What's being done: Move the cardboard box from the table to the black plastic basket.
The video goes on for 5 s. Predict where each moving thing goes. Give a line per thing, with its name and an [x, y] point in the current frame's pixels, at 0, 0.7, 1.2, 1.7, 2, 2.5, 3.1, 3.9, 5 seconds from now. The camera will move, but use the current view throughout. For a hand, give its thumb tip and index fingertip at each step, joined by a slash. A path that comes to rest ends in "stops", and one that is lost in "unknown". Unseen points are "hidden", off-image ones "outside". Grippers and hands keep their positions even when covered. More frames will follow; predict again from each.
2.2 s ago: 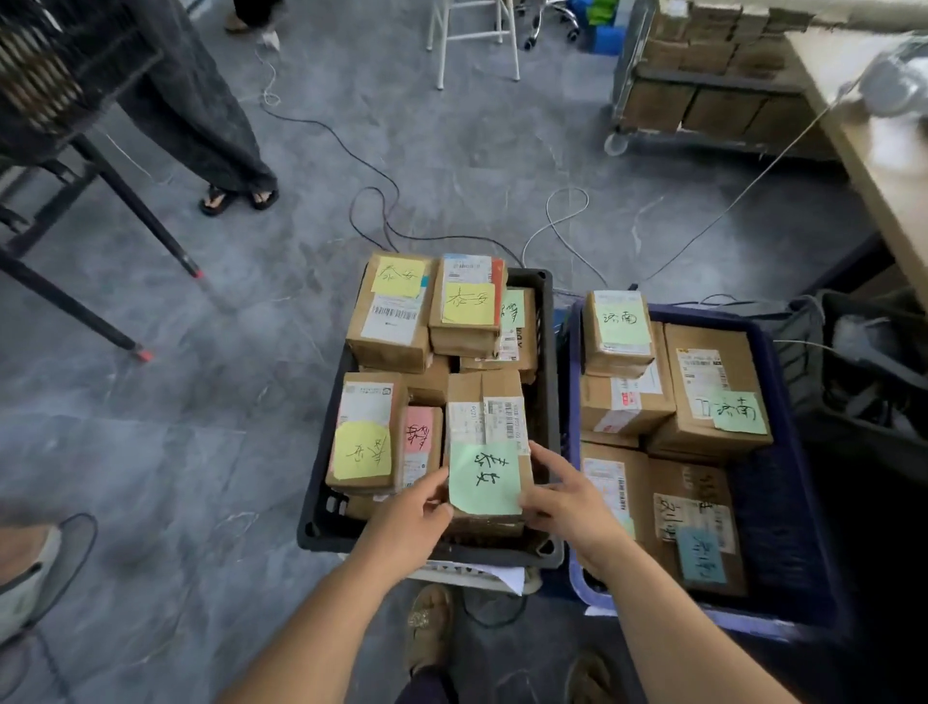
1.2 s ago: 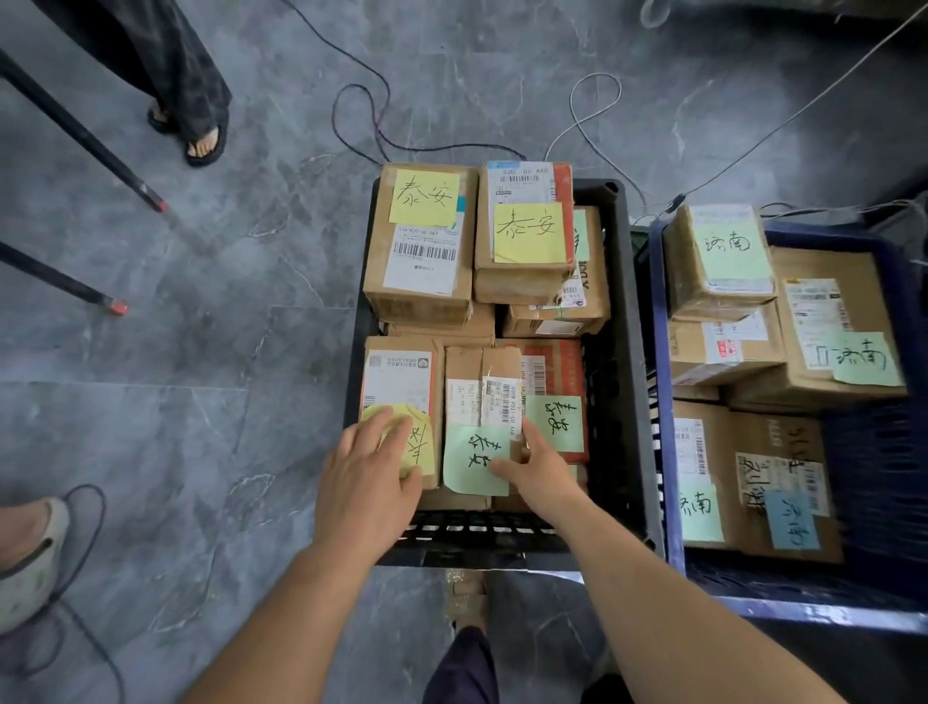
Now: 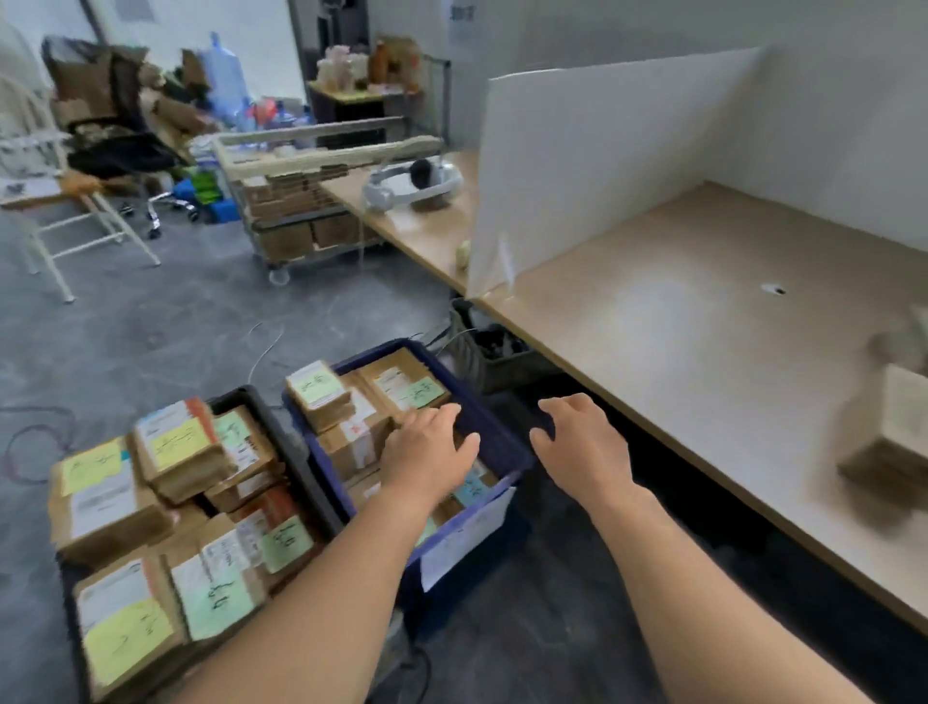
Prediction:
left hand: [475, 427]/[456, 398] [919, 491]/[882, 442] outside outside outside outside outside outside outside
right hand: [534, 421]/[542, 390] outside outside outside outside outside outside outside outside

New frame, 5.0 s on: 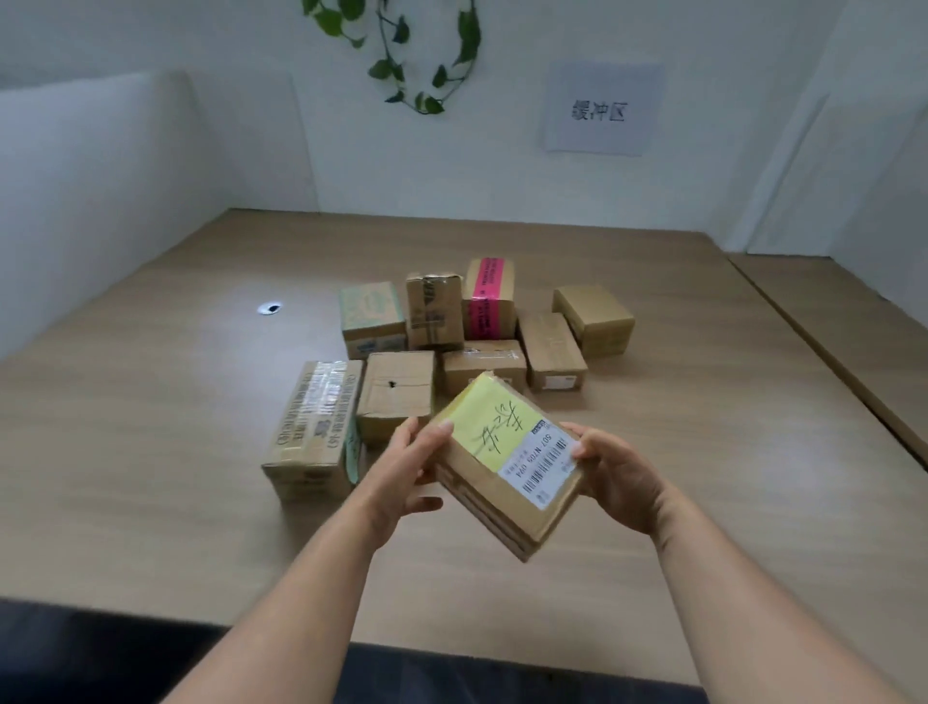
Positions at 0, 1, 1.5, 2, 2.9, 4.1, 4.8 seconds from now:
small cardboard box with yellow 泰安 note: [505, 462] [399, 417] [229, 569] outside hidden outside outside
left hand: [458, 421]/[439, 418] [403, 449]/[369, 429] [231, 621]/[181, 601] outside unknown
right hand: [569, 456]/[525, 435] [447, 436]/[410, 394] [311, 562]/[255, 502] outside outside outside outside

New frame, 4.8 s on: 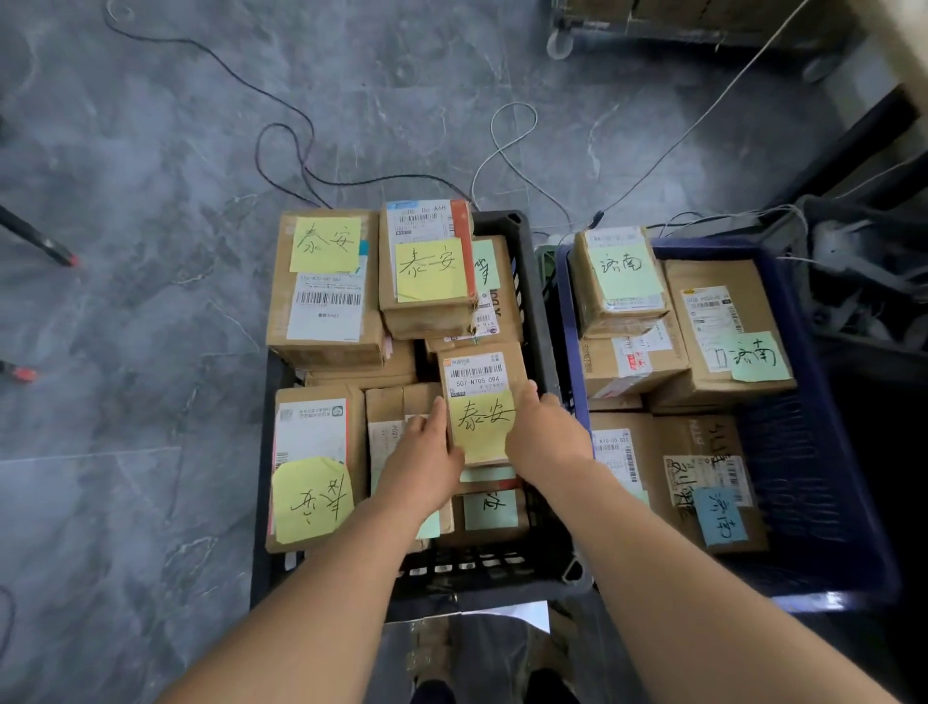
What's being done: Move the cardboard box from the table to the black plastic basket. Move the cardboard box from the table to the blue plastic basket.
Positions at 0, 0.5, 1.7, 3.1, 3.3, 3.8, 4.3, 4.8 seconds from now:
left hand: [460, 438]/[438, 386] [611, 483]/[602, 413] unknown
right hand: [534, 429]/[535, 379] [729, 530]/[725, 499] unknown

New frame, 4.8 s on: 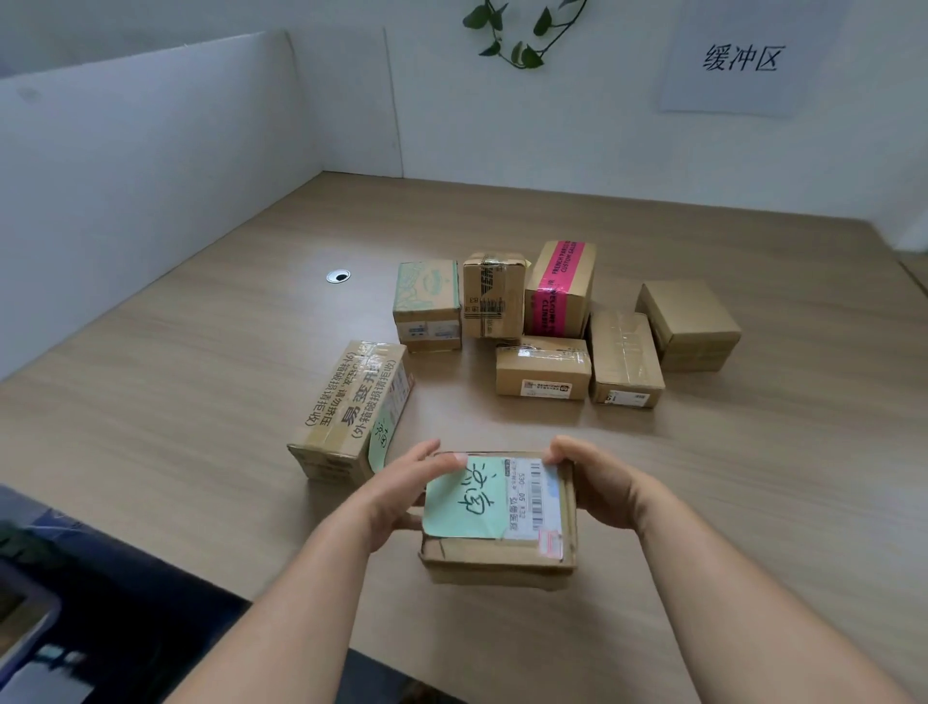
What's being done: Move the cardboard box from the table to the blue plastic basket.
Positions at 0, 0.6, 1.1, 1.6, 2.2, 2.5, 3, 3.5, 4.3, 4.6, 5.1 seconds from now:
small cardboard box with a hole and green 济南 note: [497, 512] [465, 408] [391, 440] [60, 552] outside outside outside outside outside stops
left hand: [469, 460]/[444, 443] [451, 449]/[449, 435] [369, 497]/[361, 456] [4, 658]/[20, 582] outside outside outside outside outside outside outside
right hand: [542, 462]/[529, 476] [507, 434]/[496, 410] [439, 485]/[426, 416] [139, 582]/[159, 488] outside outside outside outside outside outside outside

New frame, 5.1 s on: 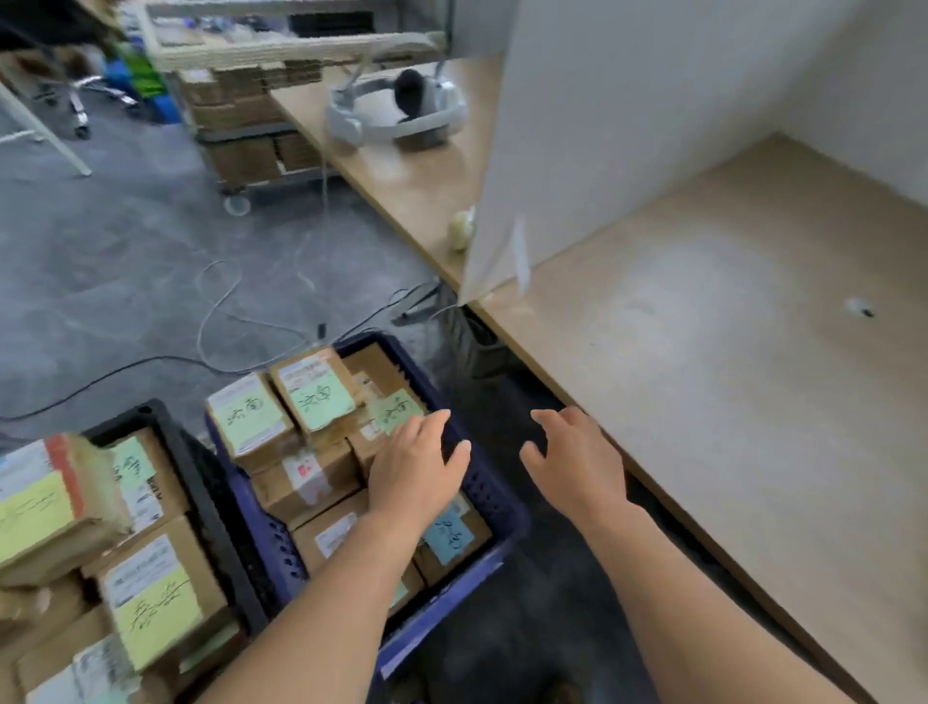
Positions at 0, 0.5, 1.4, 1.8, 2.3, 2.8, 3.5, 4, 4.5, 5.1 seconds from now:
left hand: [465, 433]/[447, 401] [868, 552]/[822, 477] outside outside outside outside outside outside outside outside
right hand: [526, 431]/[533, 396] [923, 577]/[919, 527] outside outside outside outside outside outside outside outside

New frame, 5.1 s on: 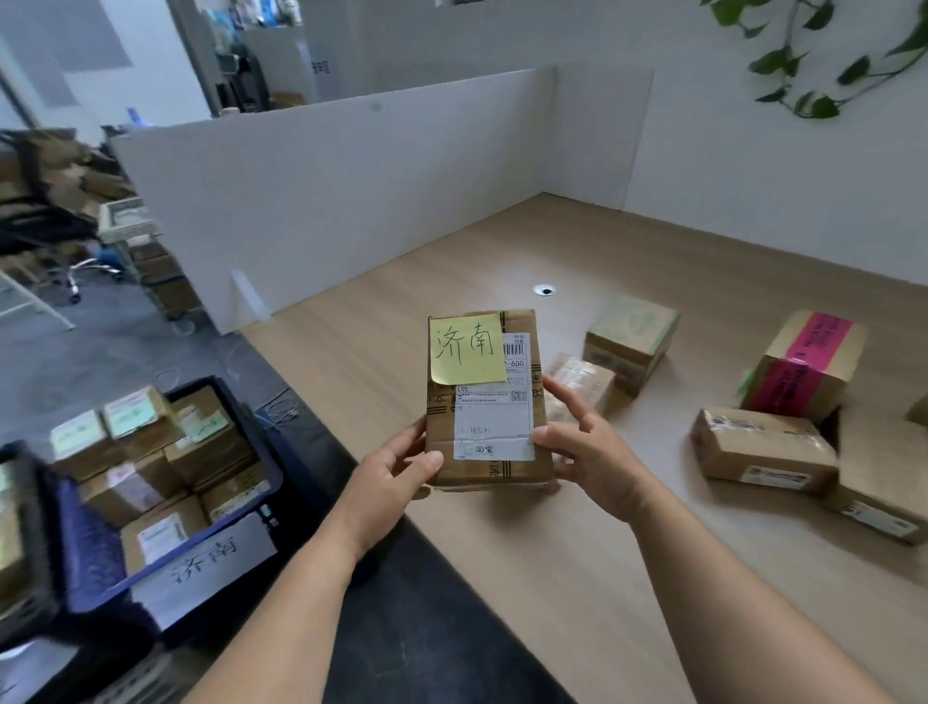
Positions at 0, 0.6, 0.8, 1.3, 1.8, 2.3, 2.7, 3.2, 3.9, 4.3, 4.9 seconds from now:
printed cardboard box with yellow 济南 note: [487, 398] [193, 420] [142, 439] [109, 466] [137, 488] [132, 523] [137, 524] [131, 518] [131, 518] hidden hidden
left hand: [443, 450]/[441, 414] [125, 471]/[136, 444] [60, 523]/[50, 484] [41, 535]/[29, 506] [86, 525]/[78, 503] [71, 533]/[70, 517] [69, 535]/[72, 517] [72, 481]/[79, 461] [243, 424]/[258, 392] [439, 486]/[451, 431] [645, 527]/[652, 458]
right hand: [525, 441]/[531, 378] [235, 450]/[245, 396] [168, 466]/[191, 412] [140, 475]/[150, 440] [164, 490]/[173, 465] [152, 530]/[167, 507] [148, 523]/[180, 498] [140, 460]/[162, 436] [278, 426]/[302, 411] [462, 482]/[486, 460] [705, 549]/[723, 511]

